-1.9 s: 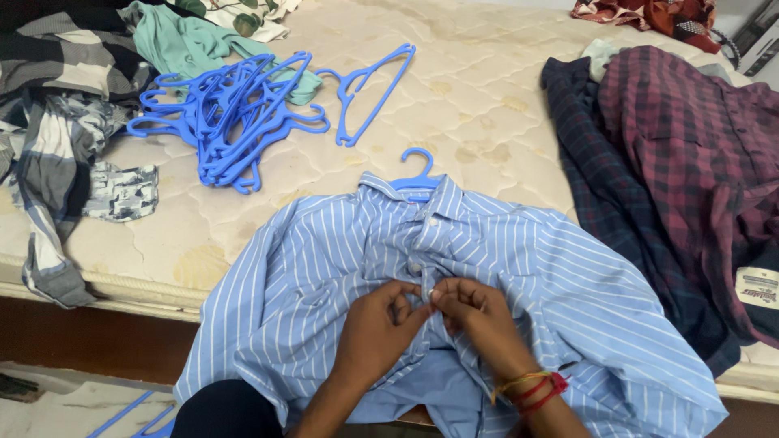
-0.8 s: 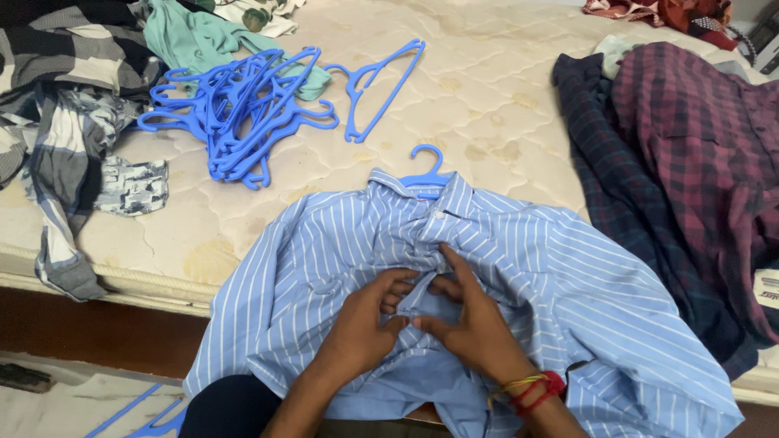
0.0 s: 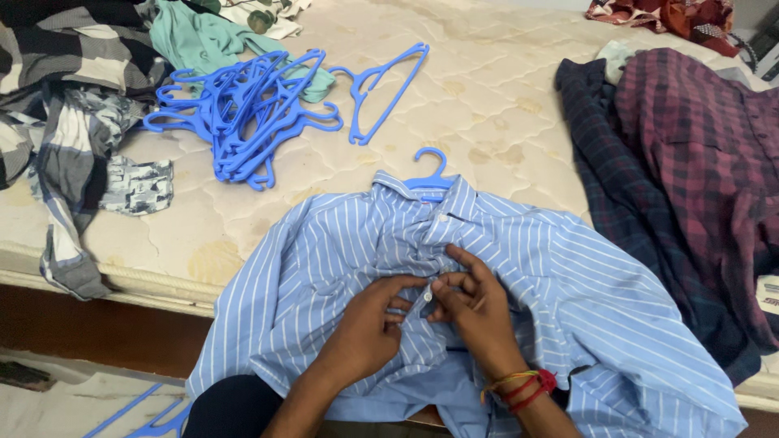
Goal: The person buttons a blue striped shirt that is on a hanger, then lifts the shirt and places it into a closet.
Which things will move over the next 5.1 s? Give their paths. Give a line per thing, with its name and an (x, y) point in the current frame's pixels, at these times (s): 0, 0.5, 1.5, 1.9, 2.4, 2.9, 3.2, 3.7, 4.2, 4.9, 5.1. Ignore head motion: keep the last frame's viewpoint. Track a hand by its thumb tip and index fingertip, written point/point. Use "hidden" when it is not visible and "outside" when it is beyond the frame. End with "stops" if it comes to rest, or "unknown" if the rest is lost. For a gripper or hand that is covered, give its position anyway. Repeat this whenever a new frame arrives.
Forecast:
left hand: (393, 327)/(421, 281) (415, 314)/(414, 292) (423, 318)/(415, 313) (425, 318)/(417, 312) (433, 317)/(423, 312) (430, 316)/(426, 310) (431, 318)/(428, 314) (438, 322)/(437, 318) (431, 313)/(430, 311) stops
right hand: (437, 289)/(448, 252) (436, 312)/(451, 263) (459, 321)/(468, 299) (479, 298)/(483, 287) (457, 321)/(474, 308) (458, 319)/(478, 313) (462, 305)/(477, 307) (464, 303)/(453, 313) (477, 298)/(485, 295) (507, 289)/(520, 268) (496, 302)/(509, 297)

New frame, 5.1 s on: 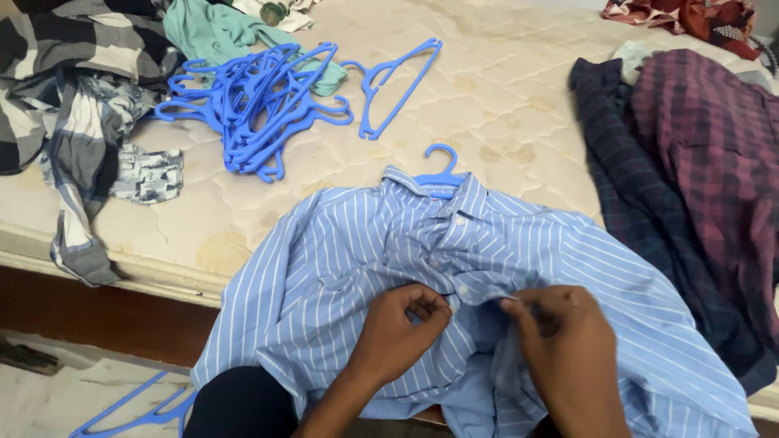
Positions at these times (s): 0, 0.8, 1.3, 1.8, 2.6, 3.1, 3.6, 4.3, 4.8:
right hand: (509, 305)/(522, 300) (468, 324)/(458, 316) (468, 327)/(458, 312) (458, 316)/(453, 307) (459, 315)/(453, 306) (458, 315)/(450, 310) (451, 316)/(446, 322) (449, 314)/(452, 300) (458, 310)/(451, 305)

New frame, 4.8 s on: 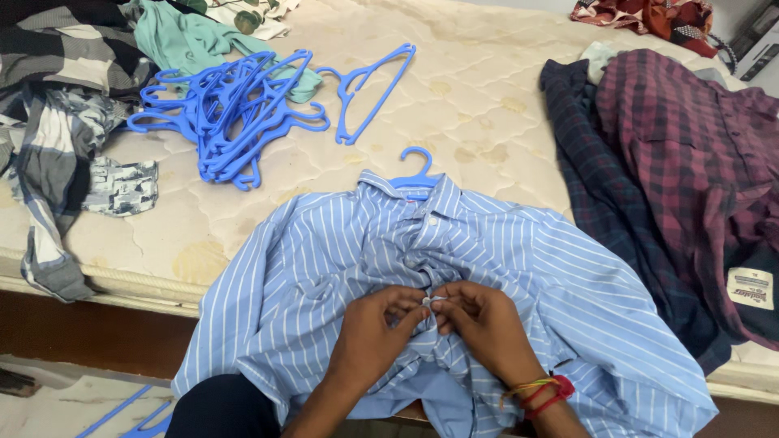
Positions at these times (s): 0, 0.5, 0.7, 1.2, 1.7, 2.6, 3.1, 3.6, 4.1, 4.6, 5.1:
left hand: (424, 312)/(420, 296) (427, 317)/(426, 301) (424, 317)/(425, 303) (425, 317)/(427, 307) (423, 305)/(424, 301) (404, 279)/(404, 275) (402, 275)/(403, 273) (419, 291)/(396, 260) (380, 314)/(372, 310) (355, 272)/(344, 268) (371, 308)/(373, 287)
right hand: (438, 305)/(431, 300) (438, 309)/(435, 301) (436, 309)/(437, 306) (446, 302)/(438, 294) (437, 307)/(436, 301) (458, 364)/(453, 348) (463, 317)/(494, 342) (458, 301)/(501, 284) (499, 292)/(501, 295) (465, 264)/(519, 208) (459, 361)/(443, 298)

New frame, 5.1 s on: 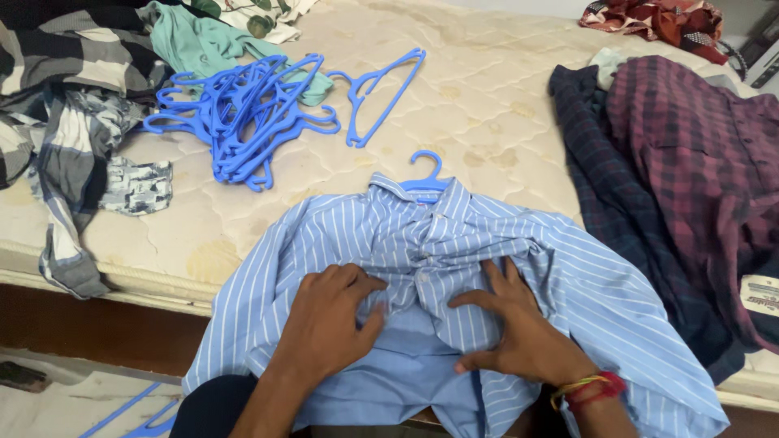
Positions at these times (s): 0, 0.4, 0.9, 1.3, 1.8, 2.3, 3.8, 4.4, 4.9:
blue striped shirt on a blue hanger: (437, 283) (436, 282) (434, 283) (436, 285) (434, 286) (434, 286) (429, 303) stops
left hand: (377, 313)/(380, 292) (363, 331)/(382, 285) (409, 336)/(379, 285) (398, 353)/(390, 303) (385, 343)/(385, 327) (387, 337)/(391, 314) (409, 397)/(396, 377) (409, 327)/(394, 307) (405, 309)/(408, 255)
right hand: (465, 367)/(450, 304) (484, 336)/(451, 294) (466, 293)/(461, 283) (485, 336)/(446, 280) (459, 303)/(460, 298) (456, 296)/(451, 283) (417, 419)/(422, 397) (418, 339)/(432, 297) (456, 304)/(484, 236)

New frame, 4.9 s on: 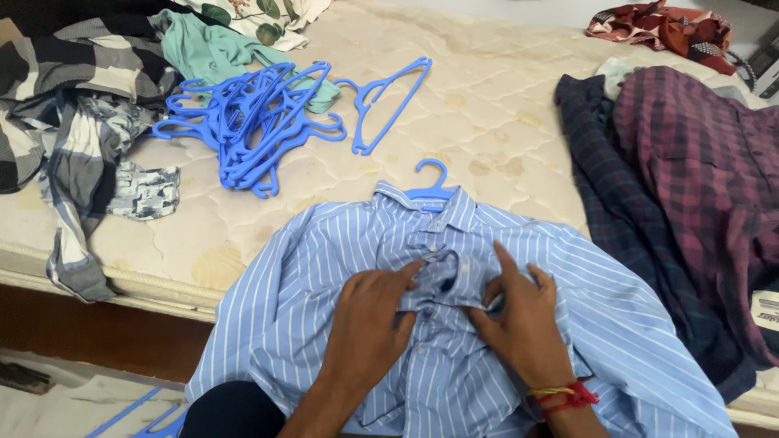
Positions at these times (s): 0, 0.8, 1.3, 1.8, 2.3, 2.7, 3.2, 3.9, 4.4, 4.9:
blue striped shirt on a blue hanger: (441, 307) (438, 315) (441, 318) (442, 319) (438, 334) (442, 342) (441, 340) (441, 344) (435, 336) (435, 339)
left hand: (415, 317)/(419, 262) (426, 374)/(407, 372) (410, 340)/(417, 352) (430, 311)/(422, 312) (425, 400)/(417, 391) (443, 398)/(414, 396) (379, 270)/(367, 232) (343, 244)/(339, 232) (315, 241)/(313, 227) (329, 244)/(329, 230)
right hand: (465, 312)/(494, 245) (443, 398)/(458, 389) (444, 316)/(464, 340) (439, 331)/(445, 320) (474, 278)/(474, 302) (493, 295)/(491, 269) (500, 283)/(501, 275) (530, 264)/(547, 252) (584, 251)/(591, 227) (606, 251)/(611, 225)

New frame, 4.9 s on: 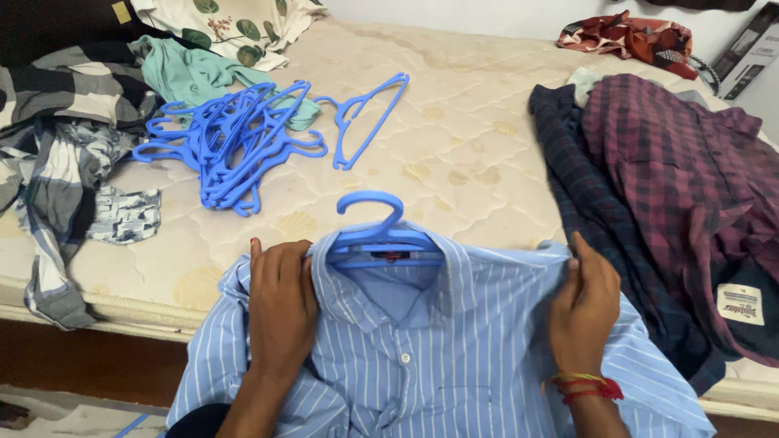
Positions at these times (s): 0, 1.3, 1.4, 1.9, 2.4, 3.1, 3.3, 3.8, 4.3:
blue striped shirt on a blue hanger: (414, 350) (426, 356) (424, 357) (427, 355) (431, 371) (482, 402) (511, 374) (529, 200) (512, 116)
left hand: (306, 261)/(306, 248) (225, 252)/(233, 255) (232, 254)/(234, 258) (309, 279)/(297, 259) (309, 286)/(280, 288) (299, 264)/(262, 261) (295, 194)/(238, 161) outside outside
right hand: (573, 256)/(575, 231) (555, 261)/(560, 254) (548, 264)/(554, 255) (544, 262)/(552, 252) (540, 274)/(573, 267) (659, 269)/(710, 275) (760, 206)/outside outside outside

